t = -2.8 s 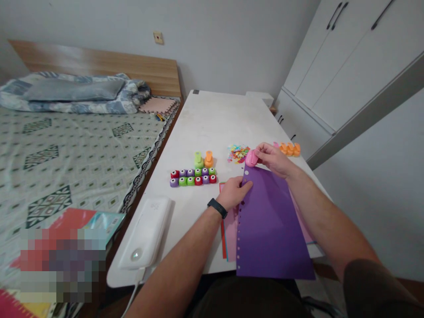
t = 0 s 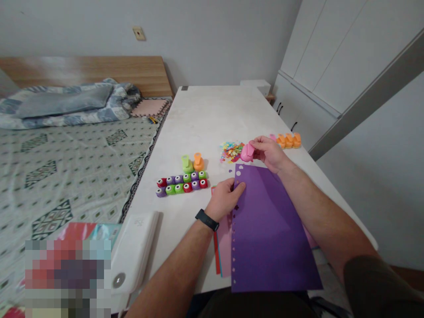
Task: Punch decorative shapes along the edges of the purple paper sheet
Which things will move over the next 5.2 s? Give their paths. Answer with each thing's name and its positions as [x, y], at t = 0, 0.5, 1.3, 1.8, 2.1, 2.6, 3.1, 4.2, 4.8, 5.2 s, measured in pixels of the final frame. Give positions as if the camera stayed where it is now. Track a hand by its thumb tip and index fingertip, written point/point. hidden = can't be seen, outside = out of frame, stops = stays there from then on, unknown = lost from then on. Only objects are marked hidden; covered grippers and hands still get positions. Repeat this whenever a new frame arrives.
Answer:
pink craft punch: [248, 152] [248, 151] [277, 139] [288, 154] stops
lime green craft punch: [187, 163] [187, 163] [187, 163] [187, 163] [187, 163] [187, 163] [186, 165] [252, 160] [250, 168] [252, 169]
purple paper sheet: [268, 228] [268, 228] [268, 229] [268, 230] [268, 230] [267, 230] [268, 237] [268, 230] [265, 232] [265, 233]
left hand: [246, 185]/[239, 193] [247, 185]/[240, 194] [246, 185]/[240, 194] [246, 185]/[240, 193] [246, 185]/[240, 193] [246, 185]/[242, 194] [243, 188]/[247, 186] [246, 185]/[241, 194] stops
right hand: [249, 143]/[255, 145] [249, 142]/[256, 144] [280, 132]/[283, 134] [287, 144]/[289, 148] [285, 144]/[287, 148] [246, 134]/[247, 133] [179, 164]/[190, 157] [257, 153]/[260, 153] [252, 160]/[255, 159] [254, 162]/[259, 161]

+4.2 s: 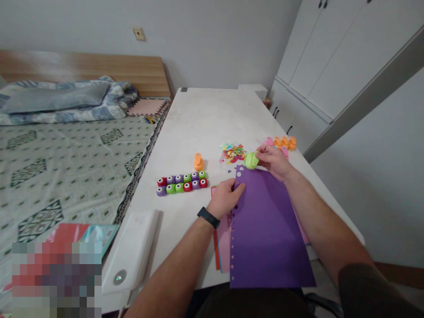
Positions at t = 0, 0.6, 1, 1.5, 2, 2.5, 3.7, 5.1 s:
lime green craft punch: [251, 161] [250, 168] stops
right hand: [257, 154]/[259, 154] [252, 161]/[254, 160] [253, 162]/[258, 162] [252, 163]/[259, 162] [252, 164]/[262, 163] [249, 165]/[264, 164] [250, 164]/[264, 163] [252, 163]/[264, 164]

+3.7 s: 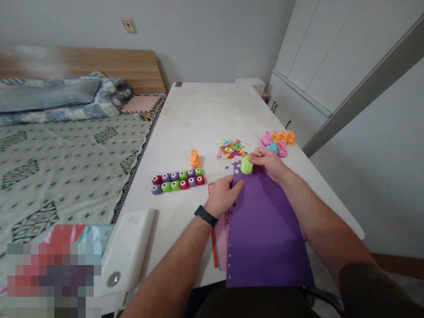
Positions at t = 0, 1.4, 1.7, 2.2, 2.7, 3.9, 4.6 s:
purple paper sheet: [264, 225] [262, 226] [261, 226] [262, 226] [263, 227] [263, 232] [265, 237]
right hand: [247, 159]/[262, 158] [249, 158]/[262, 159] [250, 157]/[261, 160] [251, 158]/[260, 160] [249, 159]/[258, 161] [248, 163]/[255, 163] [246, 166]/[245, 163]

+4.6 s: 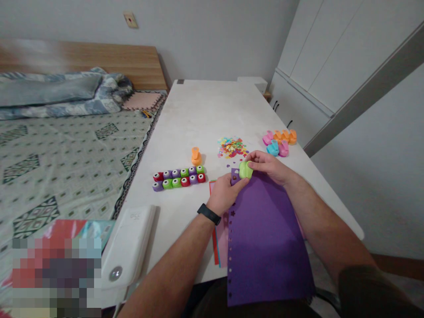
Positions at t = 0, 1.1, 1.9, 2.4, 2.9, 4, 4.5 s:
lime green craft punch: [246, 170] [247, 170] [248, 171] [247, 172] [247, 172] [254, 154] [252, 150]
left hand: [249, 179]/[244, 184] [246, 183]/[245, 179] [247, 183]/[245, 177] [247, 184]/[246, 178] [250, 184]/[246, 177] [246, 181]/[244, 179] [256, 192]/[250, 196]
right hand: [249, 164]/[247, 162] [245, 163]/[243, 168] [247, 163]/[244, 168] [246, 164]/[244, 168] [243, 162]/[244, 165] [259, 144]/[255, 149] [252, 153]/[254, 145]

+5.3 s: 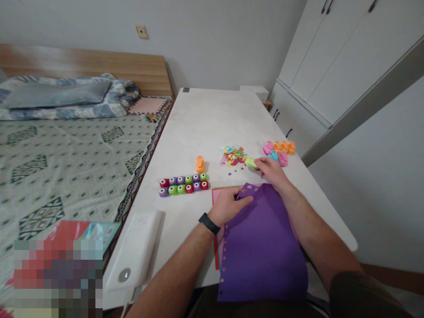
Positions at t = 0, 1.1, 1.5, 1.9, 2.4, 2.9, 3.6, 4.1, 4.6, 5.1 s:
lime green craft punch: [251, 163] [257, 162] [260, 160] [263, 158] [263, 159] [262, 157] [263, 157] [257, 158] [254, 162] [255, 161]
left hand: [254, 198]/[255, 198] [255, 198]/[255, 199] [256, 198]/[255, 199] [255, 197]/[255, 199] [254, 197]/[255, 199] [255, 198]/[255, 199] [257, 202]/[253, 208] [257, 202]/[254, 207] [253, 196]/[254, 199] [253, 196]/[253, 200]
right hand: [255, 161]/[255, 162] [262, 154]/[262, 163] [268, 152]/[266, 161] [271, 151]/[264, 159] [269, 152]/[264, 161] [268, 153]/[264, 161] [271, 151]/[265, 158] [264, 155]/[260, 158] [260, 159]/[257, 162] [261, 157]/[258, 161]

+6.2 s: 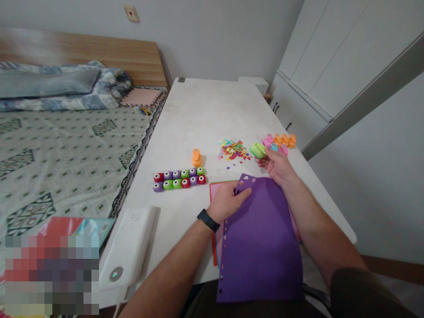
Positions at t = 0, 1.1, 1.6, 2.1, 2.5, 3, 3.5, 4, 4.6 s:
lime green craft punch: [258, 151] [261, 149] [257, 150] [251, 152] [258, 151] [258, 151] [257, 153] [250, 154] [252, 153]
right hand: [265, 147]/[262, 151] [266, 147]/[262, 149] [263, 148]/[260, 151] [258, 146]/[254, 151] [265, 145]/[260, 151] [264, 145]/[261, 151] [262, 147]/[259, 153] [256, 147]/[254, 154] [258, 148]/[256, 154]

